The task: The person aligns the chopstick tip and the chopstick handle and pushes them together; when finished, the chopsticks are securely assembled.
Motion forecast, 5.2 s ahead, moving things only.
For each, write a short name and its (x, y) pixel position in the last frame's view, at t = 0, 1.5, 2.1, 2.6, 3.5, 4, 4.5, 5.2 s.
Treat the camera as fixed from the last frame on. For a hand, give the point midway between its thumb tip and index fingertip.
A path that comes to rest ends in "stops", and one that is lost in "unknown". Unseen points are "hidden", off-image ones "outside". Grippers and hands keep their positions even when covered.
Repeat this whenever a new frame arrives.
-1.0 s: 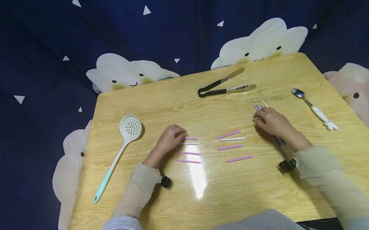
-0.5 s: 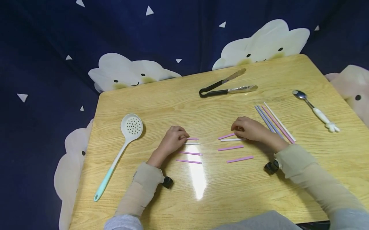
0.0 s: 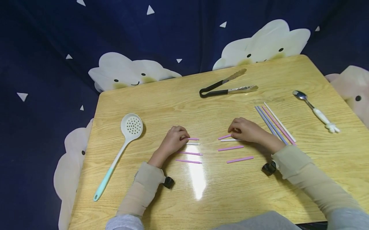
pink chopstick tip: (192, 139) (189, 129) (190, 122) (190, 120) (199, 124) (201, 125) (203, 126) (204, 127)
pink chopstick handle: (227, 136) (227, 121) (230, 117) (228, 117) (225, 120) (224, 122) stops
left hand: (190, 139) (188, 129) (189, 123) (190, 121) (198, 125) (200, 127) (202, 128) (202, 129)
right hand: (232, 133) (232, 121) (234, 117) (230, 118) (227, 122) (226, 123) stops

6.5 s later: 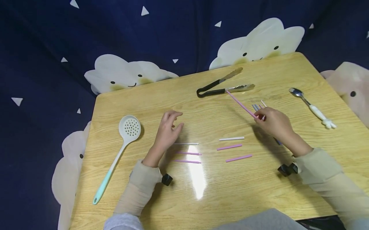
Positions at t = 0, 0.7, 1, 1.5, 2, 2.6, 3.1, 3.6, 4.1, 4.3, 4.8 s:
pink chopstick tip: (232, 96) (249, 104) stops
pink chopstick handle: (249, 112) (260, 119) (260, 120) (261, 121) (261, 121) (261, 121) hidden hidden hidden hidden hidden
white chopstick tip: (187, 144) (187, 144) (187, 144) (191, 143) (192, 142) (191, 130) (193, 122) (193, 120) (199, 123) stops
white chopstick handle: (232, 139) (232, 139) (232, 139) (226, 139) (226, 138) (225, 129) (223, 122) (225, 118) (225, 119) (224, 119) (222, 121)
left hand: (184, 119) (183, 128) (187, 136) (186, 143) (185, 143) (185, 133) (185, 123) (188, 122) (194, 126) stops
right hand: (256, 119) (266, 126) (252, 125) (230, 137) (230, 139) (227, 129) (225, 123) stops

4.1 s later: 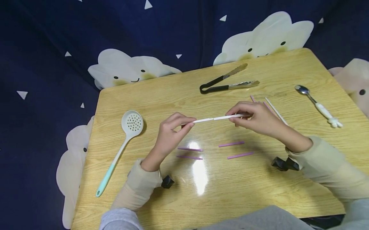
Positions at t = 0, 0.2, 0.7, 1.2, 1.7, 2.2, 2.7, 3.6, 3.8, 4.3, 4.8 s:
white chopstick tip: (201, 120) (201, 121) (201, 122) (201, 122) (202, 123) (201, 121) (200, 122) (247, 101) stops
white chopstick handle: (228, 117) (227, 117) (224, 118) (222, 118) (221, 119) (220, 119) (220, 121) (257, 116) stops
left hand: (196, 123) (196, 123) (196, 125) (199, 126) (200, 126) (200, 125) (202, 122) (189, 122) (189, 123) (191, 134) (193, 148)
right hand: (231, 119) (230, 119) (229, 120) (230, 120) (229, 121) (229, 121) (231, 120) (263, 119) (263, 120) (260, 120) (234, 140)

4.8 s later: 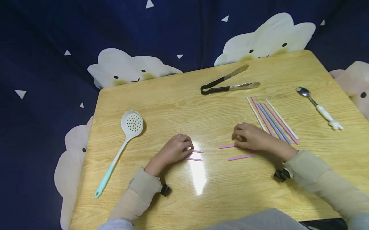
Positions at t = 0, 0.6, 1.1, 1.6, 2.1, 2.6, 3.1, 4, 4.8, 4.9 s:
pink chopstick tip: (195, 151) (196, 150) (194, 139) (194, 122) (194, 116) (199, 114) stops
pink chopstick handle: (228, 146) (229, 146) (228, 130) (226, 116) (228, 107) (228, 108) (227, 109) (228, 109) (223, 111) (222, 110)
left hand: (194, 149) (192, 149) (192, 139) (190, 122) (191, 116) (196, 114) (197, 114) stops
right hand: (235, 141) (236, 145) (234, 130) (231, 115) (232, 108) (231, 110) (230, 110) stops

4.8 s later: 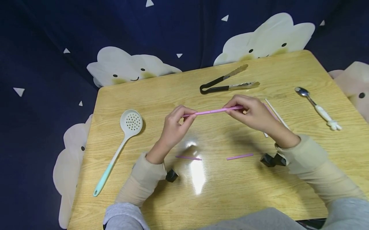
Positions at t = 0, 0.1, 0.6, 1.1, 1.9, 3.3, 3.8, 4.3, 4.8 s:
pink chopstick tip: (199, 113) (199, 113) (198, 114) (198, 112) (241, 99) (248, 107) stops
pink chopstick handle: (222, 110) (221, 110) (219, 112) (221, 112) (251, 114) (264, 136) stops
pink chopstick tip: (189, 158) (189, 158) (189, 158) (189, 158) (189, 158) (189, 158) (196, 158) (197, 154) (195, 133)
pink chopstick handle: (240, 157) (240, 157) (240, 157) (240, 157) (240, 157) (240, 157) (236, 155) (237, 147) (235, 123)
left hand: (198, 115) (198, 115) (198, 115) (198, 112) (186, 117) (193, 152) (191, 156) (192, 153) (190, 132)
right hand: (227, 111) (227, 111) (226, 112) (231, 112) (255, 120) (241, 146) (241, 154) (241, 146) (238, 124)

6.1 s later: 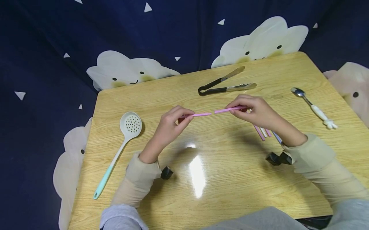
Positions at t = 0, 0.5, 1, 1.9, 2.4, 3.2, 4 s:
pink chopstick tip: (198, 115) (201, 114) (201, 114) (202, 115) (200, 114) (213, 93) (240, 105)
pink chopstick handle: (229, 109) (228, 110) (225, 111) (223, 112) (223, 111) (232, 106) (248, 121)
left hand: (195, 116) (197, 116) (198, 116) (200, 117) (199, 115) (191, 105) (191, 110)
right hand: (231, 110) (230, 111) (228, 112) (227, 113) (228, 112) (240, 112) (252, 127)

